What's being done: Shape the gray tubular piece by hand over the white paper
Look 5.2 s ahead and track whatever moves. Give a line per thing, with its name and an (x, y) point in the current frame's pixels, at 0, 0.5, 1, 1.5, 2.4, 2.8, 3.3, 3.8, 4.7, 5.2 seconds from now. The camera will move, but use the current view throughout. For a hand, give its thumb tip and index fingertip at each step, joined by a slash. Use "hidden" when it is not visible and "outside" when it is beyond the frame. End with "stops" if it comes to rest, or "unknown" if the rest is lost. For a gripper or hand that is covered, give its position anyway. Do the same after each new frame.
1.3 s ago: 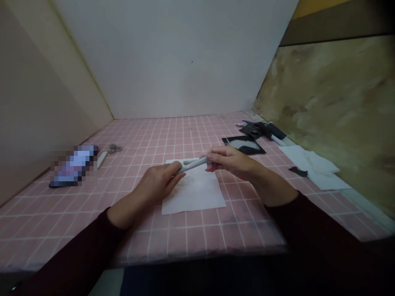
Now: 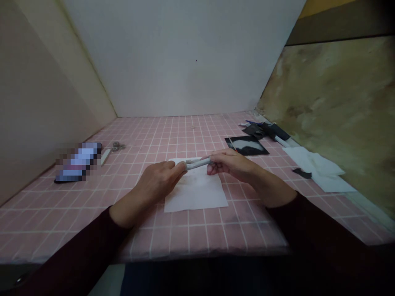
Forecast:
light gray rolled paper tube: (196, 164) (196, 167) (194, 162) (193, 165) (194, 173) (194, 173) (194, 165) (194, 166) (192, 161) (192, 162)
left hand: (184, 172)/(180, 172) (190, 175)/(188, 167) (182, 168)/(185, 163) (182, 165)/(181, 174) (187, 175)/(182, 180) (189, 175)/(184, 181) (185, 171)/(180, 178) (181, 168)/(179, 179) (180, 164)/(179, 176) (180, 163)/(179, 176)
right hand: (208, 160)/(206, 166) (209, 166)/(207, 174) (207, 159)/(200, 162) (204, 167)/(200, 168) (197, 176)/(196, 172) (196, 177)/(197, 174) (202, 168)/(201, 164) (208, 164)/(204, 162) (205, 162)/(205, 154) (204, 164)/(206, 160)

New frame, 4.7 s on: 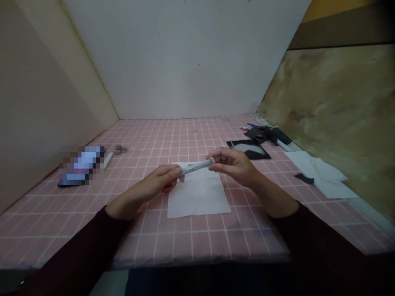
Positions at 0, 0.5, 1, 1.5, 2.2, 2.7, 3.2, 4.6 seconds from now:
light gray rolled paper tube: (195, 167) (195, 168) (198, 168) (199, 179) (200, 173) (199, 180) (198, 179) (199, 182)
left hand: (183, 169)/(182, 181) (183, 169)/(181, 181) (185, 174)/(179, 181) (194, 183)/(187, 188) (193, 179)/(186, 186) (194, 182)/(187, 188) stops
right hand: (208, 168)/(207, 160) (207, 170)/(209, 165) (208, 174)/(203, 167) (202, 183)/(199, 181) (207, 179)/(204, 173) (203, 182)/(200, 178) (204, 183)/(200, 180) (202, 183)/(201, 182)

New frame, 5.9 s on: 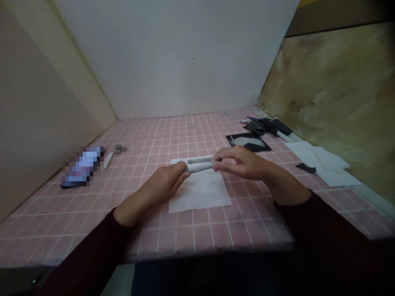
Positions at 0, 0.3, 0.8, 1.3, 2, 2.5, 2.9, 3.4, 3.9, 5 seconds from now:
light gray rolled paper tube: (199, 167) (199, 167) (199, 167) (196, 178) (198, 177) (203, 167) (204, 165) (202, 170) (203, 162) (200, 162)
left hand: (189, 173)/(184, 179) (190, 175)/(185, 180) (190, 173)/(185, 181) (192, 173)/(186, 186) (195, 179)/(189, 183) (196, 177)/(189, 181) (196, 174)/(190, 178) (198, 172)/(190, 176) (193, 170)/(187, 174) (190, 169)/(184, 174)
right hand: (210, 169)/(211, 172) (209, 171)/(208, 171) (207, 172)/(205, 169) (202, 178)/(198, 174) (206, 174)/(214, 185) (210, 170)/(217, 181) (213, 165)/(219, 178) (209, 167)/(214, 177) (210, 164)/(217, 175) (214, 159)/(218, 167)

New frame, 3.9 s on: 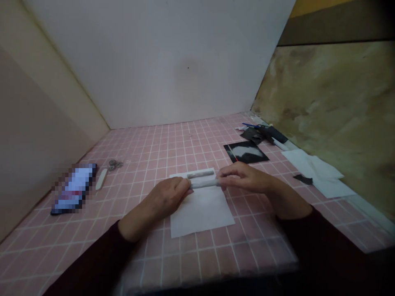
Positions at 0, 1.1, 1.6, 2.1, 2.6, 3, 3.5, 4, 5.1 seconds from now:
light gray rolled paper tube: (203, 183) (201, 183) (198, 176) (198, 178) (198, 181) (198, 190) (197, 191) (198, 182) (198, 187)
left hand: (194, 192)/(188, 195) (191, 190)/(184, 195) (184, 183)/(181, 188) (186, 185)/(180, 191) (188, 188)/(184, 192) (193, 193)/(188, 198) (194, 193)/(187, 201) (192, 188)/(183, 198) (190, 189)/(185, 199)
right hand: (211, 186)/(218, 194) (215, 181)/(219, 187) (213, 172)/(213, 179) (212, 172)/(218, 184) (209, 185)/(205, 178) (202, 192)/(200, 190) (201, 196)/(198, 191) (206, 186)/(201, 180) (206, 189)/(201, 183)

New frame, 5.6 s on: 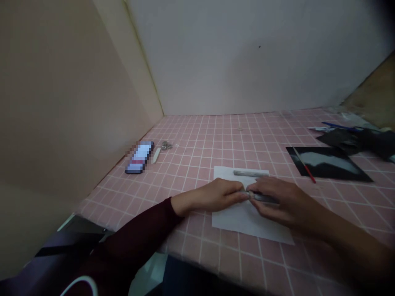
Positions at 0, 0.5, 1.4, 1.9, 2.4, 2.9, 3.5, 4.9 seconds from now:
light gray rolled paper tube: (253, 196) (256, 183) (255, 193) (255, 184) (256, 184) (251, 195) (252, 184) (252, 176)
left hand: (248, 194)/(235, 199) (245, 192)/(238, 193) (247, 192)/(240, 193) (246, 190)/(237, 191) (244, 186)/(235, 196) (248, 188)/(235, 197) (245, 185)/(231, 193) (235, 180)/(228, 185)

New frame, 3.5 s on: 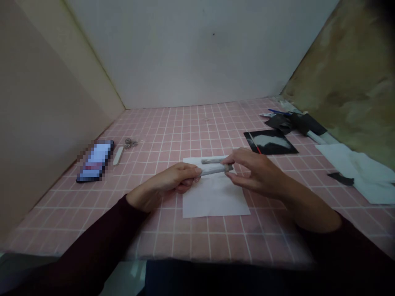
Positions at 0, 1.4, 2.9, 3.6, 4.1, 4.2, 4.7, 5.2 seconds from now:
light gray rolled paper tube: (213, 170) (213, 163) (214, 162) (213, 164) (216, 166) (215, 166) (215, 167) (212, 164)
left hand: (207, 172)/(196, 183) (199, 169)/(192, 175) (200, 171)/(206, 161) (200, 172)/(205, 163) (203, 173)/(208, 166) (202, 172)/(208, 166) (204, 173)/(207, 167) (202, 173)/(205, 164)
right hand: (226, 175)/(221, 172) (230, 164)/(231, 170) (231, 158)/(227, 157) (228, 160)/(223, 157) (226, 162)/(222, 159) (226, 162)/(221, 158) (224, 163)/(220, 161) (224, 164)/(216, 158)

